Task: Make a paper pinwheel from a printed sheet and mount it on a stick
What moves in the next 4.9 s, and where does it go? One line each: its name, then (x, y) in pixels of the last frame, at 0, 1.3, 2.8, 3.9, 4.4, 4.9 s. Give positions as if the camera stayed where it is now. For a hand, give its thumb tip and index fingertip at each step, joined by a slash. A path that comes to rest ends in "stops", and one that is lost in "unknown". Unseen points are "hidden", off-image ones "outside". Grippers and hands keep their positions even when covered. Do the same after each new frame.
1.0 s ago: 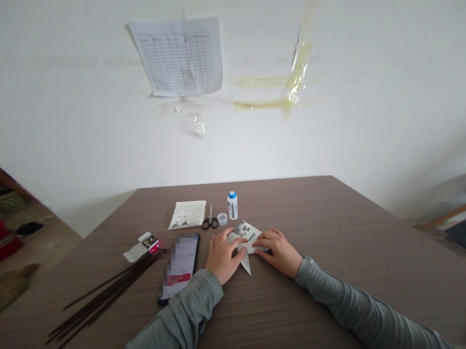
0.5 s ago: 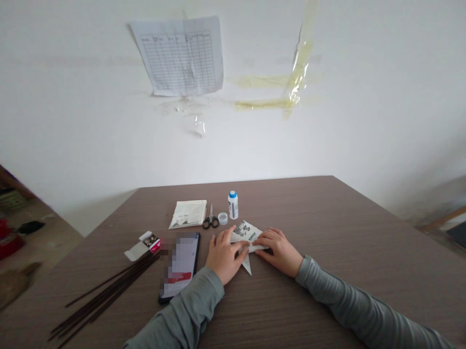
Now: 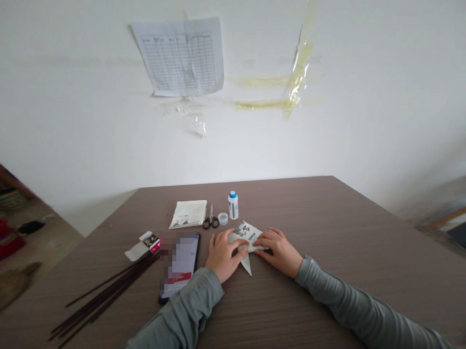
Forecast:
left hand: (241, 247)/(246, 245) (243, 250)/(246, 246) (243, 258)/(246, 245) stops

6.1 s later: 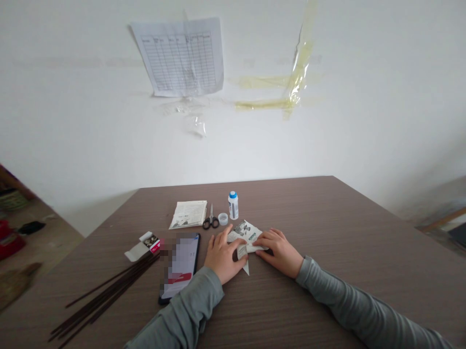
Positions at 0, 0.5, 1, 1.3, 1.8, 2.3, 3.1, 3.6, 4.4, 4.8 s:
left hand: (243, 258)/(245, 246) (242, 257)/(244, 242) (242, 258)/(245, 247) (242, 257)/(245, 243) (241, 257)/(244, 245) (242, 257)/(246, 249) (244, 257)/(248, 247) (241, 256)/(240, 237) (235, 253)/(240, 235) (234, 245)/(237, 230)
right hand: (254, 251)/(249, 250) (255, 251)/(249, 249) (254, 251)/(248, 250) (255, 249)/(249, 249) (255, 251)/(249, 250) (254, 250)/(249, 250) (255, 250)/(249, 249) (255, 250)/(250, 249) (263, 243)/(250, 241) (260, 249)/(250, 245)

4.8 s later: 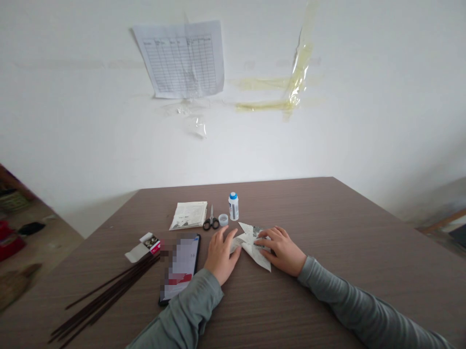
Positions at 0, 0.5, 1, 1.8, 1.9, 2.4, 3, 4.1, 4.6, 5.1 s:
glue bottle with blue tip: (234, 207) (234, 207) (234, 207) (234, 207) (234, 207) (234, 207) (232, 207) (272, 206) (272, 208) (276, 210)
left hand: (235, 246)/(237, 231) (243, 254)/(246, 243) (242, 257)/(246, 247) (243, 257)/(239, 242) (243, 257)/(239, 242) (242, 256)/(239, 243) (238, 256)/(233, 241) stops
right hand: (260, 250)/(251, 246) (257, 251)/(248, 244) (259, 249)/(251, 242) (258, 250)/(250, 247) (259, 250)/(251, 247) (259, 228)/(250, 224) (241, 213)/(228, 208) (275, 209)/(264, 203) (280, 215)/(263, 210) (282, 212)/(266, 205)

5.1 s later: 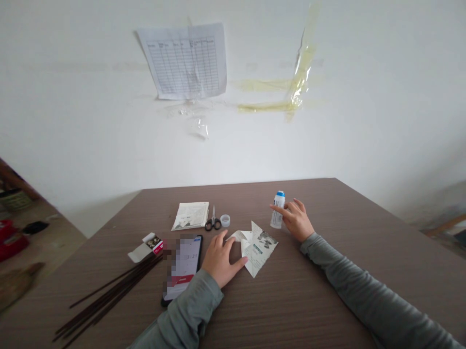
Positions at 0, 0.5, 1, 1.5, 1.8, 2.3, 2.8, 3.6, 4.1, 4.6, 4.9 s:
glue bottle with blue tip: (278, 210) (278, 210) (263, 225) (260, 226) (259, 226) (259, 225) (260, 224) (256, 228) (257, 227) (258, 226) (265, 218)
right hand: (284, 213)/(268, 206) (268, 214)/(271, 214) (254, 227)/(261, 232) unknown

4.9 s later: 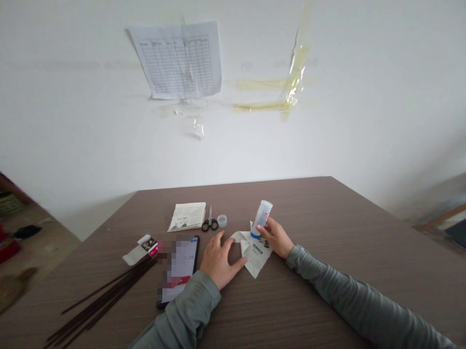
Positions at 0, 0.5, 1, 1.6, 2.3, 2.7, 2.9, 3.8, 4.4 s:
printed paper pinwheel: (252, 248) (251, 248) (251, 249) (251, 249) (251, 249) (252, 250) (251, 250) (242, 250) (241, 250)
glue bottle with blue tip: (261, 219) (269, 214) (268, 214) (269, 211) (268, 211) (269, 212) (269, 212) (236, 208) (232, 208)
left hand: (241, 258)/(235, 243) (241, 258)/(234, 242) (239, 259)/(233, 243) (241, 259)/(234, 242) (241, 260)/(234, 243) (240, 259)/(235, 244) (241, 259)/(235, 244) (230, 259)/(227, 245) (229, 259)/(226, 245)
right hand: (251, 225)/(254, 228) (257, 221)/(258, 215) (266, 215)/(262, 205) (271, 216)/(262, 212) (269, 216)/(272, 215) (266, 218)/(270, 208) (266, 218)/(269, 209) (234, 214)/(235, 207) (231, 216)/(229, 206)

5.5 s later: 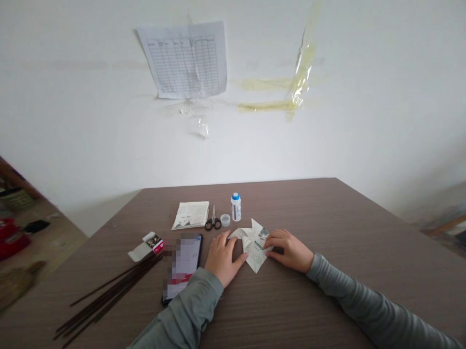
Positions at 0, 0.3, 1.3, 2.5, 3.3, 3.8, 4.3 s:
left hand: (243, 253)/(239, 241) (243, 256)/(242, 241) (246, 257)/(245, 241) (247, 258)/(245, 237) (248, 254)/(249, 238) (250, 255)/(254, 240) (249, 255)/(254, 242)
right hand: (263, 251)/(263, 252) (261, 259)/(262, 253) (257, 262)/(256, 255) (262, 243)/(258, 245) (261, 243)/(260, 247) (263, 245)/(260, 249) (263, 244)/(257, 244)

